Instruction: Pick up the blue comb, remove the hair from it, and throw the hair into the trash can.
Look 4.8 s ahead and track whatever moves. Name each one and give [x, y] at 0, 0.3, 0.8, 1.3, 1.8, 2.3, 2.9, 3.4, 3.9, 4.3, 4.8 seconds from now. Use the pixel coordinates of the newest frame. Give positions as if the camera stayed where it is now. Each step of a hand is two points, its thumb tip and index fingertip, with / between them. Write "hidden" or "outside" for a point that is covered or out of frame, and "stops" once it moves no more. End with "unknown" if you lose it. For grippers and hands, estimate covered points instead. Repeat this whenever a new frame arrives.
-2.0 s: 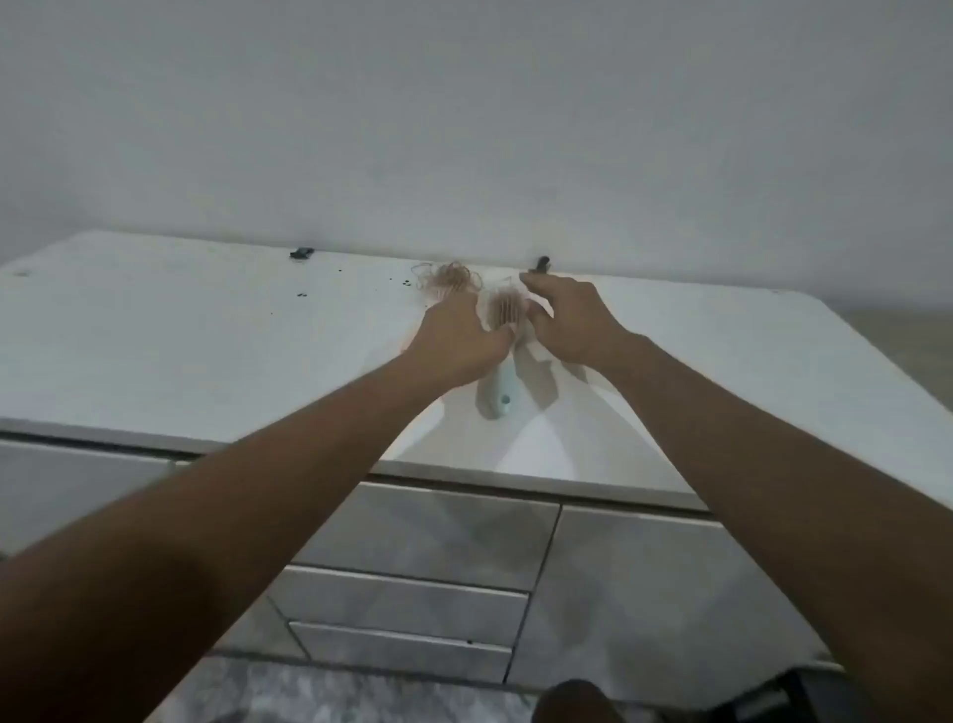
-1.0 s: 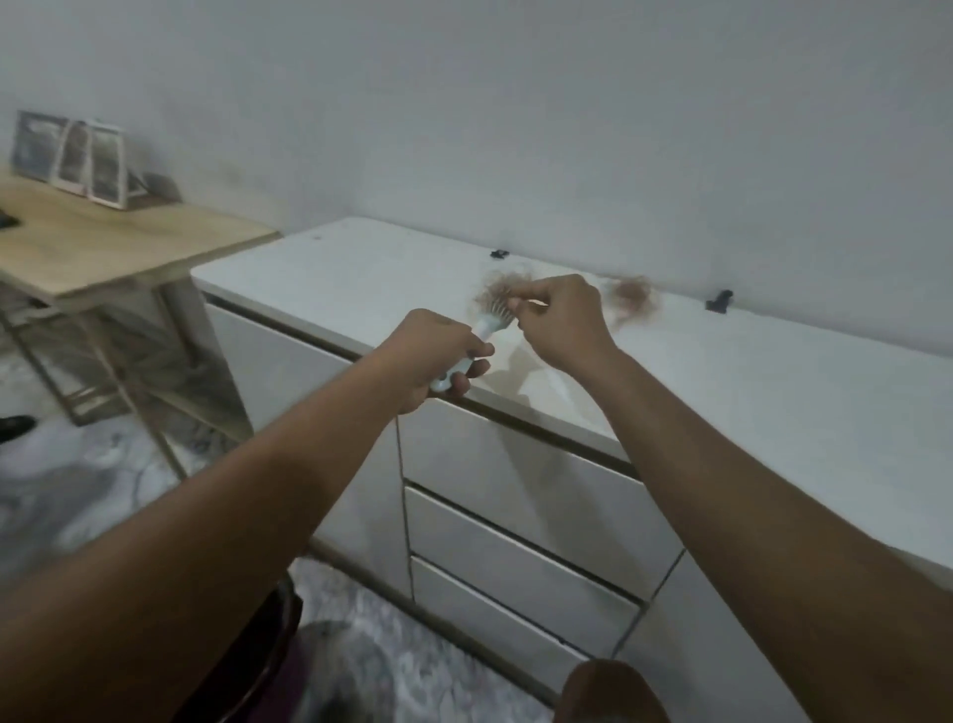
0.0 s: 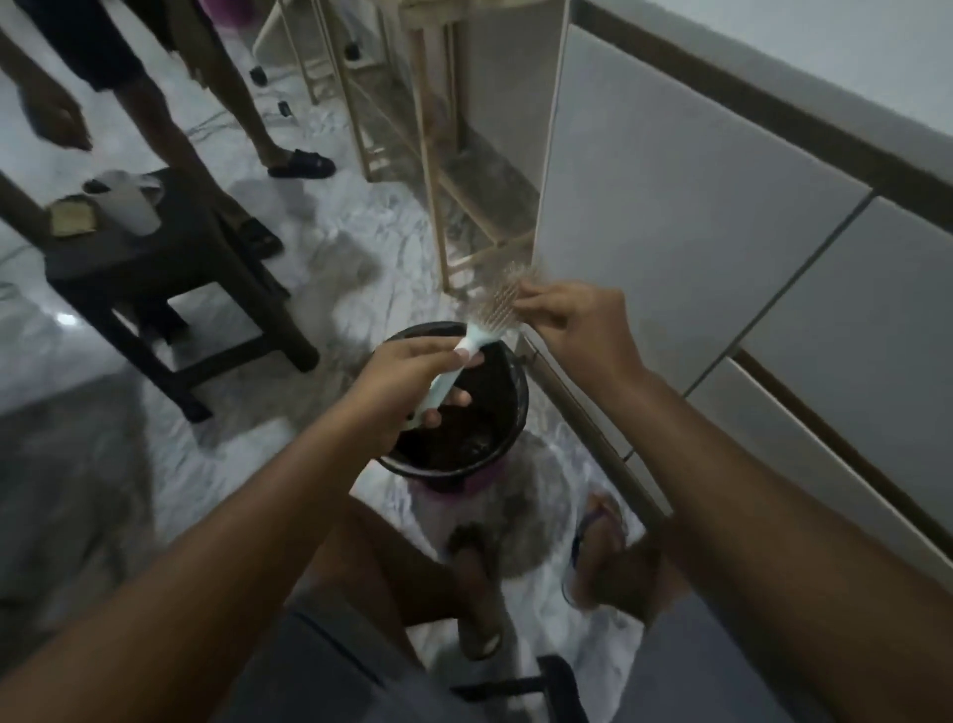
light blue hairbrush: [468, 346] [427, 385] [397, 372] [370, 382] [389, 376] [380, 395] [387, 385] [396, 384] [386, 381] [391, 375] [364, 367]
clump of brown hair: [503, 295] [450, 335] [402, 316] [376, 337] [394, 336] [410, 278] [419, 367] hidden hidden hidden hidden
left hand: [467, 354]/[476, 344] [421, 395]/[428, 381] [386, 386]/[392, 375] [365, 394]/[369, 381] [386, 393]/[387, 374] [378, 408]/[382, 396] [383, 399]/[388, 385] [390, 404]/[393, 385] [381, 401]/[383, 386] [385, 397]/[386, 380] [363, 386]/[365, 370]
right hand: [522, 322]/[520, 305] [472, 349]/[469, 342] [416, 304]/[415, 299] [461, 421]/[449, 382] [393, 349]/[389, 332] [424, 274]/[420, 274] [428, 352]/[421, 338] [405, 334]/[408, 331] [417, 278]/[415, 278] [392, 349]/[409, 304] [434, 329]/[439, 327]

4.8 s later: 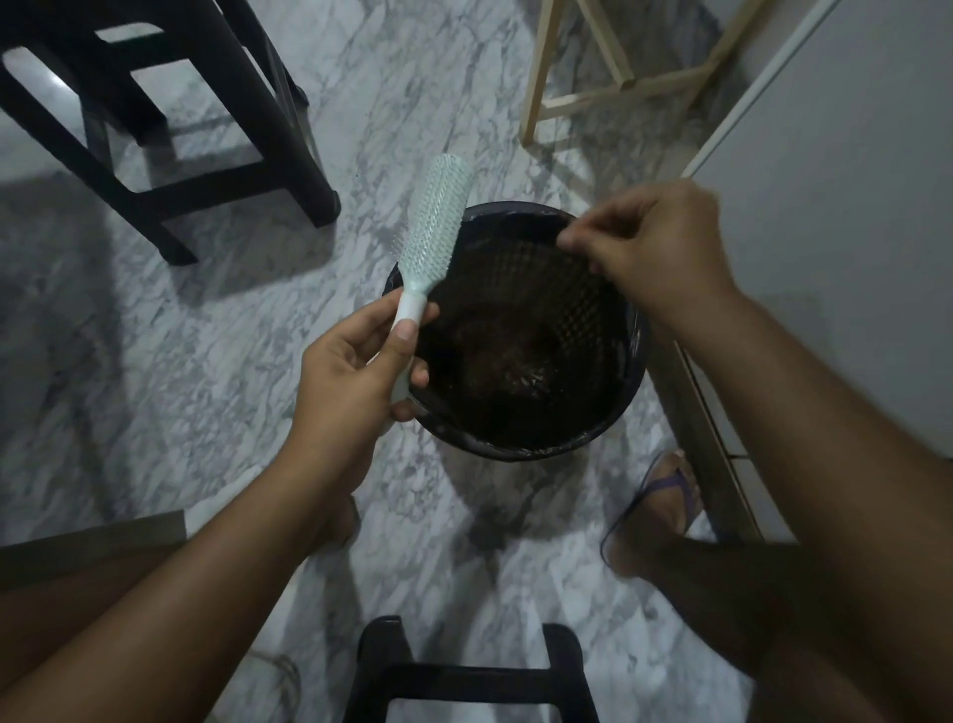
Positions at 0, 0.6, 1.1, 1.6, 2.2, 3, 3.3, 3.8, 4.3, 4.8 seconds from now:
light blue hairbrush: [418, 283] [440, 287] [450, 294] [473, 296] [481, 301] [455, 292] [462, 289] [456, 302] [455, 351] [470, 356]
left hand: [412, 323]/[419, 290] [429, 327]/[435, 292] [439, 330]/[445, 296] [456, 341]/[469, 309] [456, 344]/[472, 315] [448, 343]/[455, 302] [454, 347]/[458, 300] [444, 355]/[452, 320] [451, 397]/[458, 370] [460, 406]/[470, 375]
right hand: [558, 233]/[566, 230] [541, 292]/[532, 253] [513, 289]/[528, 256] [475, 277]/[472, 271] [543, 305]/[567, 305] [523, 309]/[543, 244] [494, 253]/[500, 276] [559, 133]/[547, 182] [456, 329]/[465, 282] [507, 233]/[509, 247]

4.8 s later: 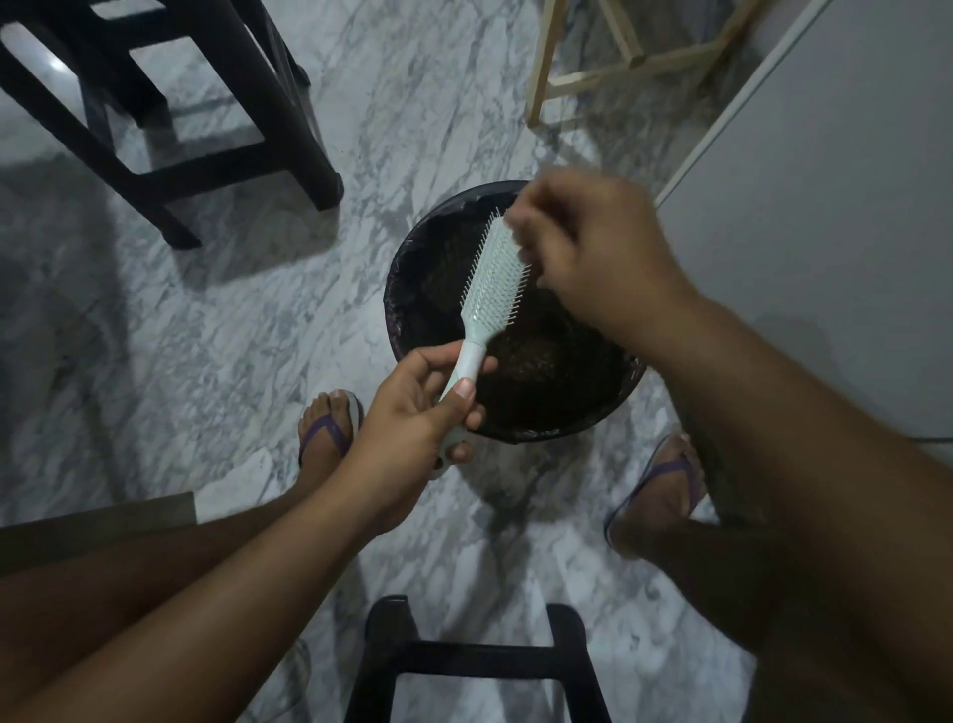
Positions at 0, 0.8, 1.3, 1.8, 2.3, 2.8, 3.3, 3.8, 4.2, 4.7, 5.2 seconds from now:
light blue hairbrush: [478, 334] [474, 314] [476, 312] [471, 296] [478, 302] [472, 303] [467, 272] [494, 267] [485, 260] [490, 261] [494, 274]
left hand: [468, 385]/[477, 354] [459, 373]/[469, 341] [463, 370]/[473, 337] [462, 357]/[466, 319] [473, 360]/[482, 325] [467, 358]/[474, 322] [465, 325]/[475, 290] [482, 348]/[497, 304] [475, 338]/[487, 292] [472, 338]/[488, 293] [483, 354]/[488, 297]
right hand: [516, 208]/[518, 222] [511, 217]/[542, 205] [561, 144]/[558, 157] [484, 281]/[492, 254] [517, 201]/[519, 215] [493, 271]/[479, 237] [555, 162]/[545, 177] [503, 257]/[497, 227] [567, 148]/[560, 152] [507, 207]/[505, 205] [527, 201]/[524, 159]

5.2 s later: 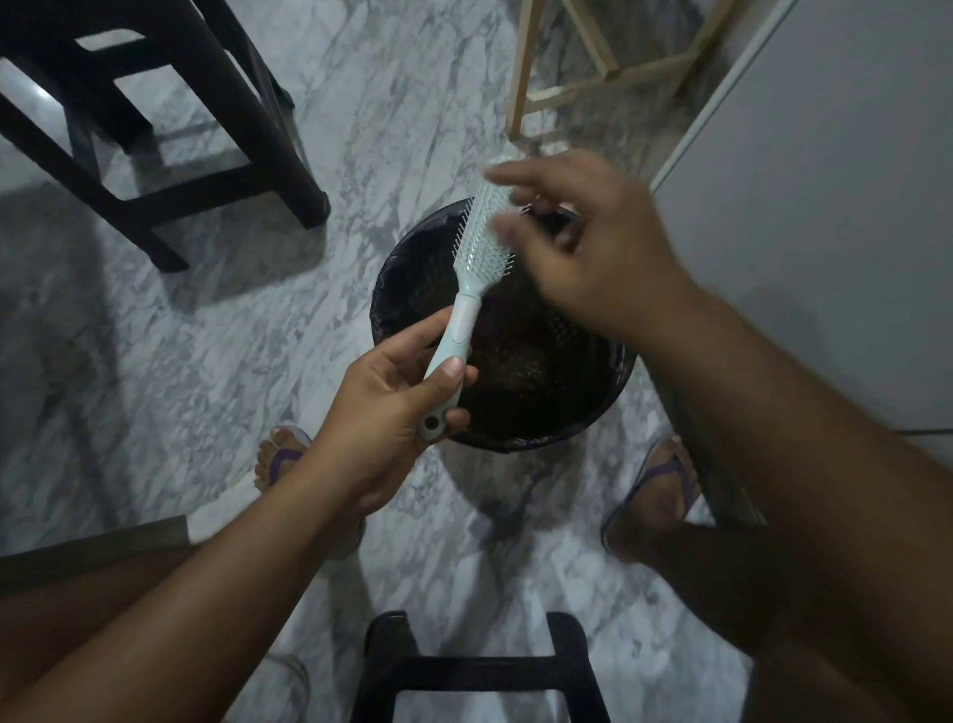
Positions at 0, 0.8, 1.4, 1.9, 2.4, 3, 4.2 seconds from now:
light blue hairbrush: [472, 289] [468, 292] [477, 295] [477, 293] [502, 309] [476, 306] [459, 317]
left hand: [464, 367]/[468, 311] [455, 374]/[459, 317] [460, 379]/[464, 319] [464, 377]/[468, 320] [475, 396]/[487, 335] [456, 383]/[466, 325] [455, 389]/[462, 341]
right hand: [500, 218]/[496, 178] [638, 72]/[627, 82] [519, 144]/[521, 154] [462, 222]/[459, 158] [593, 75]/[593, 77] [487, 201]/[496, 190] [471, 274]/[471, 253]

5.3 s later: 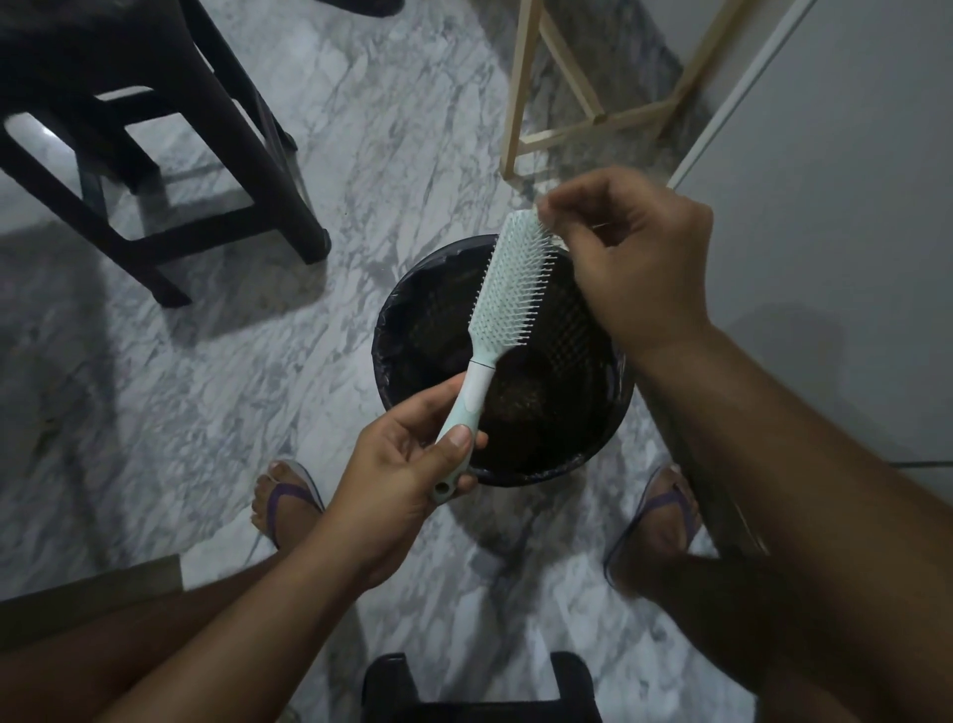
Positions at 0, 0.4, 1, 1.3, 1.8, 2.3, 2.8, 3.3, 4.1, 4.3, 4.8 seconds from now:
light blue hairbrush: [487, 352] [449, 340] [460, 345] [458, 344] [448, 347] [482, 357] [470, 357] [479, 352] [490, 363] [513, 376] [843, 269]
left hand: [473, 434]/[479, 381] [445, 415]/[449, 367] [453, 420]/[457, 370] [453, 418]/[457, 368] [451, 418]/[455, 372] [468, 436]/[476, 383] [464, 432]/[468, 380] [470, 434]/[473, 378] [480, 424]/[492, 384] [509, 428]/[526, 395] [812, 403]/[802, 316]
right hand: [552, 207]/[556, 199] [564, 188]/[585, 184] [585, 150]/[574, 188] [555, 192]/[551, 262] [525, 182]/[540, 272] [502, 254]/[510, 215] [584, 108]/[599, 93] [526, 224]/[530, 191] [514, 292]/[534, 252] [535, 301]/[548, 278] [868, 146]/[878, 121]

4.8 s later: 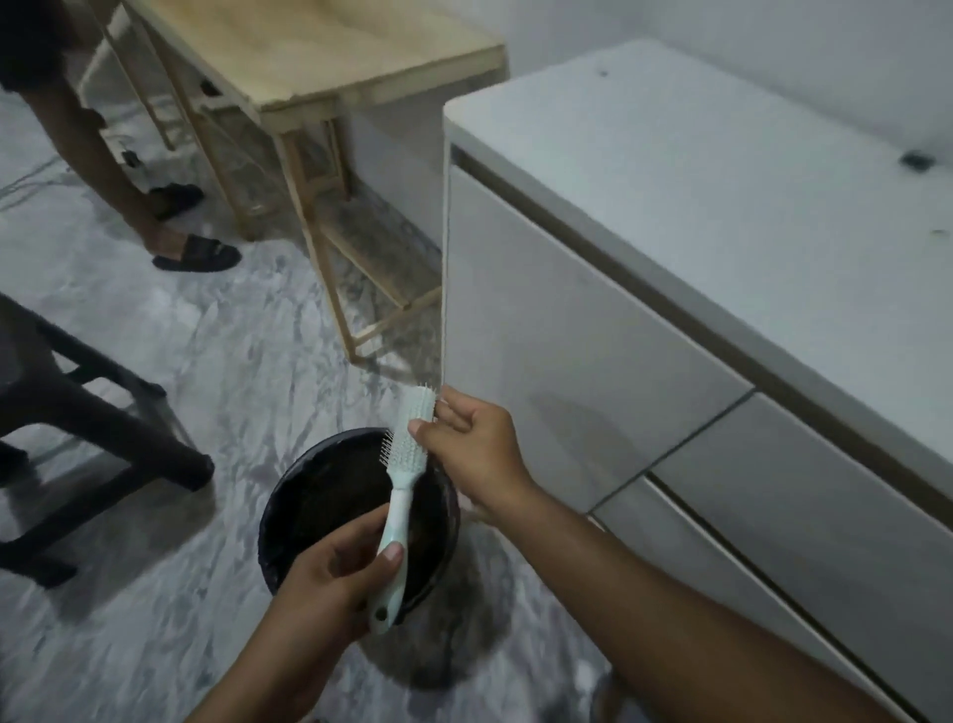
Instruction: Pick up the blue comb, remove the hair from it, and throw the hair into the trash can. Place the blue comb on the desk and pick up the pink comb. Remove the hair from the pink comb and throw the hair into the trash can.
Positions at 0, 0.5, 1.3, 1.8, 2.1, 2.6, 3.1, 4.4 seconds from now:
light blue hairbrush: [402, 492] outside outside outside outside outside outside hidden
pink hairbrush: hidden outside outside outside outside outside outside [335, 524]
left hand: [401, 550]/[405, 508] outside outside outside outside outside outside [324, 587]/[330, 546]
right hand: [413, 430]/[439, 396] outside outside outside outside outside outside [340, 484]/[349, 451]

